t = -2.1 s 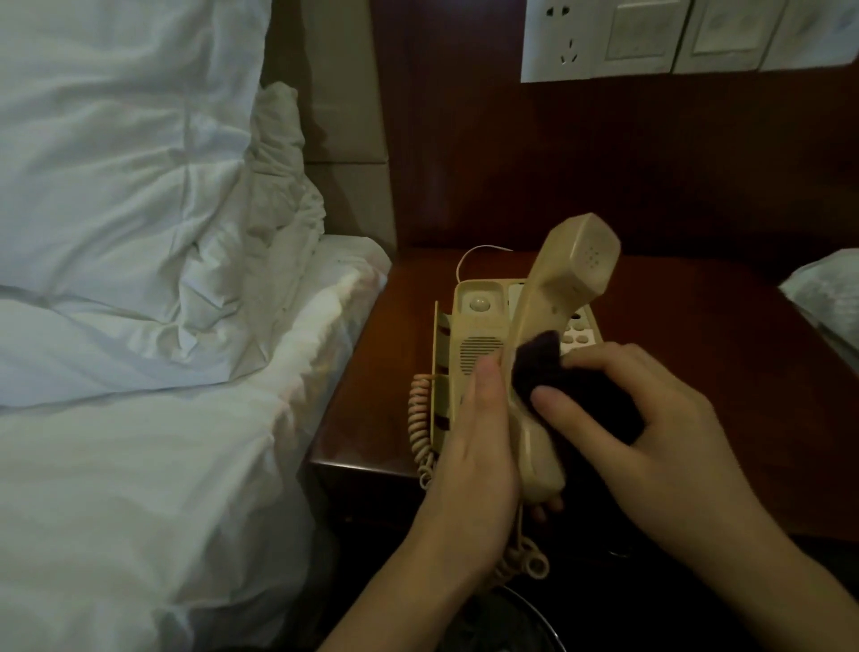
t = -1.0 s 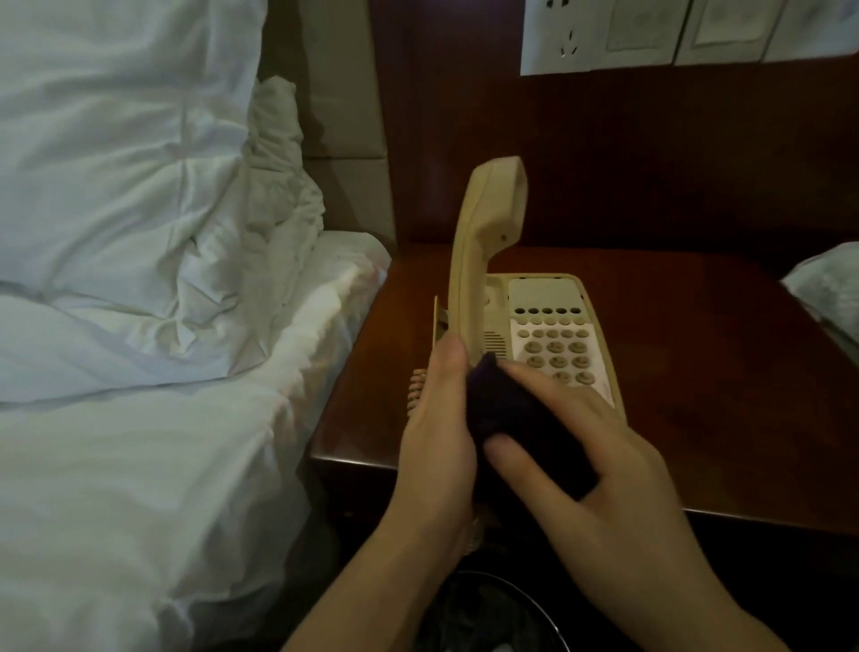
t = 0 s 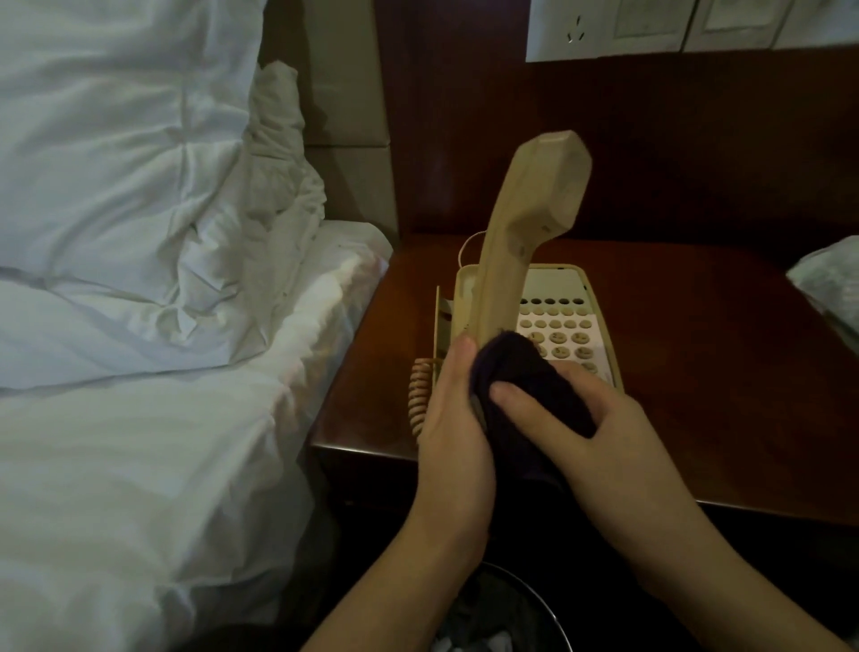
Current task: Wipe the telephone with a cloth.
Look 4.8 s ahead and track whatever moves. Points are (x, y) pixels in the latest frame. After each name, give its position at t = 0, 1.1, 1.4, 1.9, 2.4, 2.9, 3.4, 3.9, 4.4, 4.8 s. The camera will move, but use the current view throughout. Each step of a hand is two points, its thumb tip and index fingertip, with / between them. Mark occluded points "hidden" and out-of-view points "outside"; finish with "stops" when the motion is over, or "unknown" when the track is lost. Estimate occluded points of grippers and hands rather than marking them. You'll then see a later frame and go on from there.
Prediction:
beige telephone handset: (493, 302) (436, 320) (451, 308) (459, 321) (452, 311) (363, 324) (375, 332) (370, 345) stops
dark cleaning cloth: (530, 403) (563, 390) (555, 409) (543, 403) (575, 374) (624, 354) (652, 370) (643, 381) (663, 341) (540, 320)
left hand: (478, 339)/(522, 344) (464, 324)/(494, 327) (472, 313)/(508, 326) (485, 330)/(512, 337) (477, 325)/(491, 311) (378, 312)/(366, 274) (395, 325)/(374, 307) (488, 336)/(444, 299) (491, 327)/(434, 298) (530, 348)/(463, 283)
right hand: (508, 393)/(497, 366) (562, 371)/(567, 344) (518, 440)/(507, 383) (504, 400)/(487, 383) (543, 361)/(532, 361) (585, 337)/(579, 345) (613, 355)/(608, 354) (599, 368)/(592, 368) (627, 270)/(667, 223) (493, 278)/(489, 267)

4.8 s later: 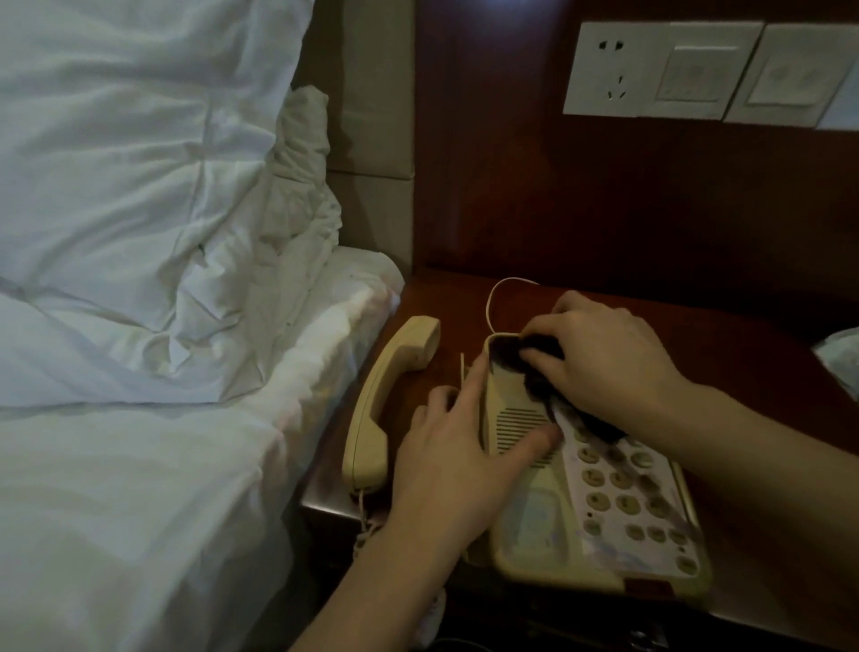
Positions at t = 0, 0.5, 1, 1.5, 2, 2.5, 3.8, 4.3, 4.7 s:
dark cleaning cloth: (564, 386) (569, 395) (566, 385) (553, 386) (580, 379) (597, 377) (558, 357) (553, 376) (567, 425)
left hand: (556, 421)/(484, 337) (559, 435)/(477, 351) (557, 432)/(480, 353) (554, 429)/(477, 355) (548, 421)/(467, 352) (550, 426)/(470, 351) (555, 429)/(473, 352) (562, 440)/(473, 357) (487, 391)/(476, 356)
right hand: (517, 336)/(512, 321) (495, 362)/(474, 346) (491, 354)/(476, 347) (488, 346)/(473, 338) (506, 351)/(511, 349) (517, 362)/(502, 358) (499, 336)/(489, 320) (510, 339)/(508, 311) (522, 413)/(497, 378)

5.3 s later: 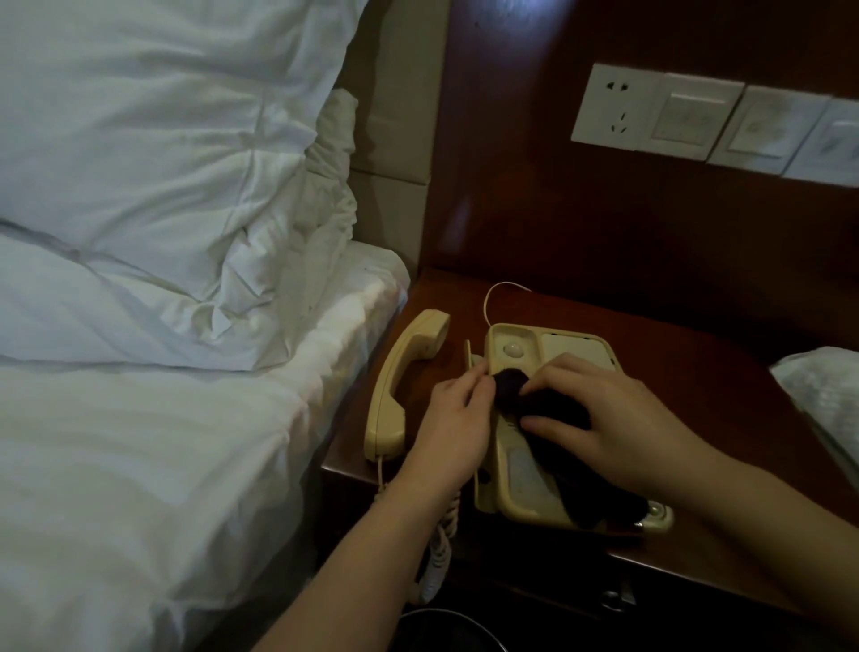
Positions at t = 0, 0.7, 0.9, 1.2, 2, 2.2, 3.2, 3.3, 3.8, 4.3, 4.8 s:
dark cleaning cloth: (561, 441) (528, 412) (539, 457) (530, 455) (516, 454) (533, 416) (602, 457) (566, 472) (545, 483) (542, 459) (547, 464)
left hand: (491, 363)/(495, 348) (468, 348)/(509, 367) (468, 347)/(509, 367) (467, 346)/(513, 362) (472, 347)/(515, 365) (474, 347)/(515, 380) (490, 380)/(519, 383) (493, 382)/(501, 373) (508, 420)/(495, 375) (505, 400)/(505, 383) (510, 416)/(496, 375)
right hand: (522, 419)/(509, 392) (491, 359)/(498, 337) (494, 403)/(498, 378) (489, 392)/(496, 367) (488, 411)/(491, 381) (506, 353)/(517, 334) (558, 424)/(551, 384) (541, 481)/(526, 429) (505, 478)/(498, 448) (505, 452)/(507, 433) (515, 462)/(514, 442)

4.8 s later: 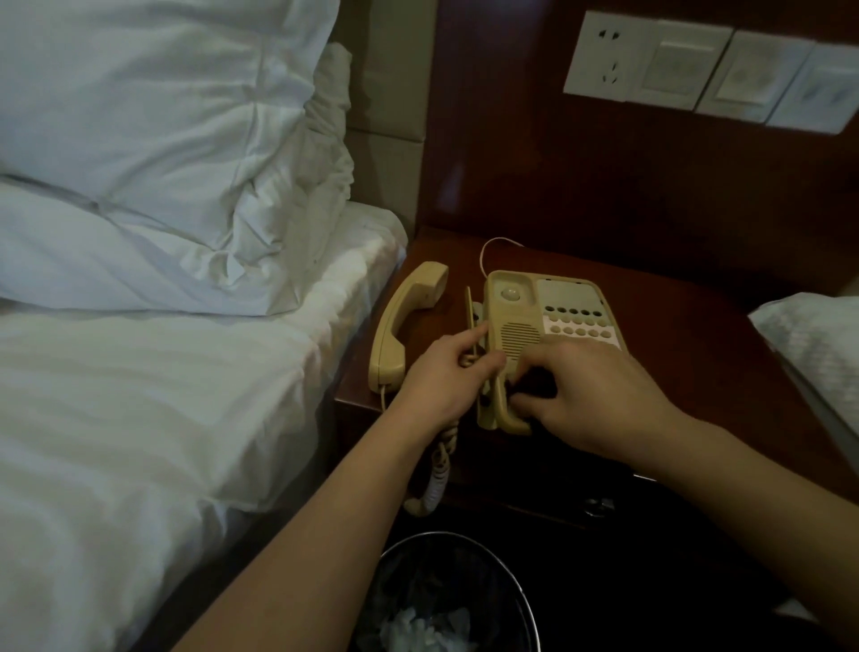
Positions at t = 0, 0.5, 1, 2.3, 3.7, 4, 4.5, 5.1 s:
dark cleaning cloth: (538, 387) (559, 381) (535, 378) (540, 382) (533, 370) (541, 385) (551, 372) (539, 379)
right hand: (509, 386)/(509, 370) (546, 419)/(533, 325) (511, 368)/(541, 326) (509, 409)/(522, 327) (505, 380)/(533, 310) (529, 390)/(529, 305) (531, 385)/(539, 307) (506, 396)/(534, 326)

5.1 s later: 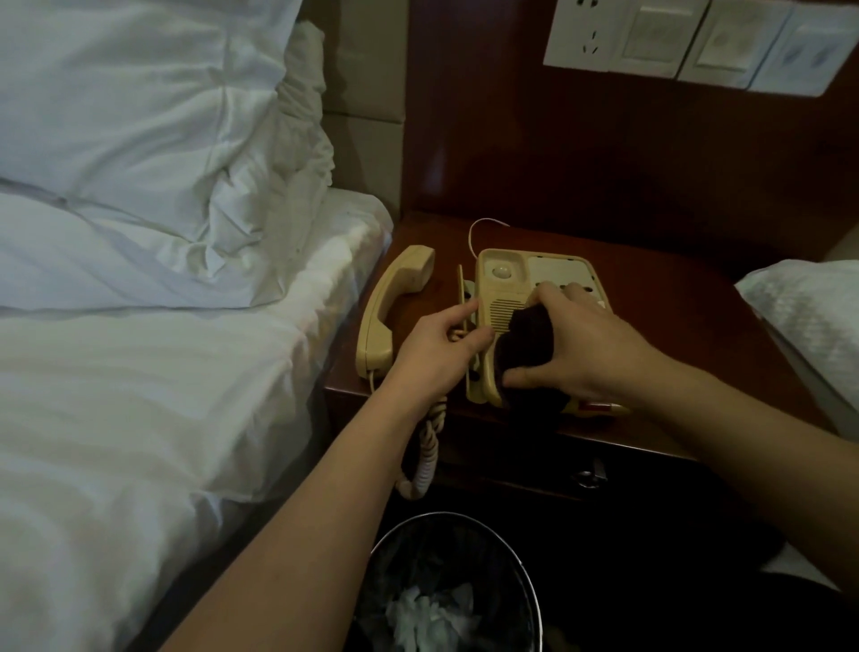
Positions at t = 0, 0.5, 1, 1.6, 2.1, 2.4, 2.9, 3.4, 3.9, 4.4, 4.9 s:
dark cleaning cloth: (529, 358) (525, 358) (546, 365) (589, 344) (601, 359) (621, 313) (564, 283) (543, 272) (568, 269) (593, 283) (607, 310)
left hand: (490, 324)/(481, 293) (488, 324)/(481, 292) (490, 322)/(485, 290) (524, 318)/(470, 275) (527, 308)/(461, 285) (540, 281)/(506, 237) (517, 277)/(501, 251) (520, 288)/(484, 253) (521, 286)/(508, 257) (521, 289)/(513, 265) (525, 303)/(499, 261)
right hand: (496, 377)/(522, 305) (496, 377)/(510, 308) (522, 377)/(544, 310) (566, 336)/(610, 303) (580, 335)/(619, 321) (605, 286)/(647, 269) (541, 280)/(534, 268) (523, 273)/(522, 261) (549, 267)/(549, 255) (579, 277)/(584, 266) (595, 294)/(604, 291)

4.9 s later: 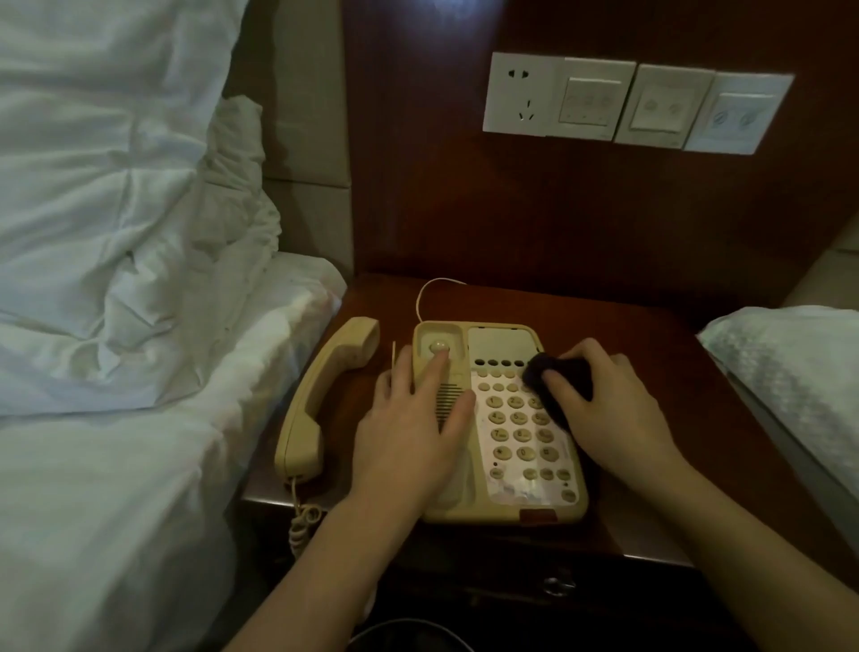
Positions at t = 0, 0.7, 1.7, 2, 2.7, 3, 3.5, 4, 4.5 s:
dark cleaning cloth: (560, 384) (498, 378) (507, 370) (549, 397) (572, 495) (543, 485) (544, 480) (566, 467) (507, 464)
right hand: (546, 367)/(556, 362) (480, 374)/(475, 349) (486, 369)/(484, 339) (525, 398)/(523, 371) (539, 530)/(525, 495) (503, 505)/(490, 466) (504, 497)/(481, 448) (529, 467)/(519, 428) (472, 466)/(484, 417)

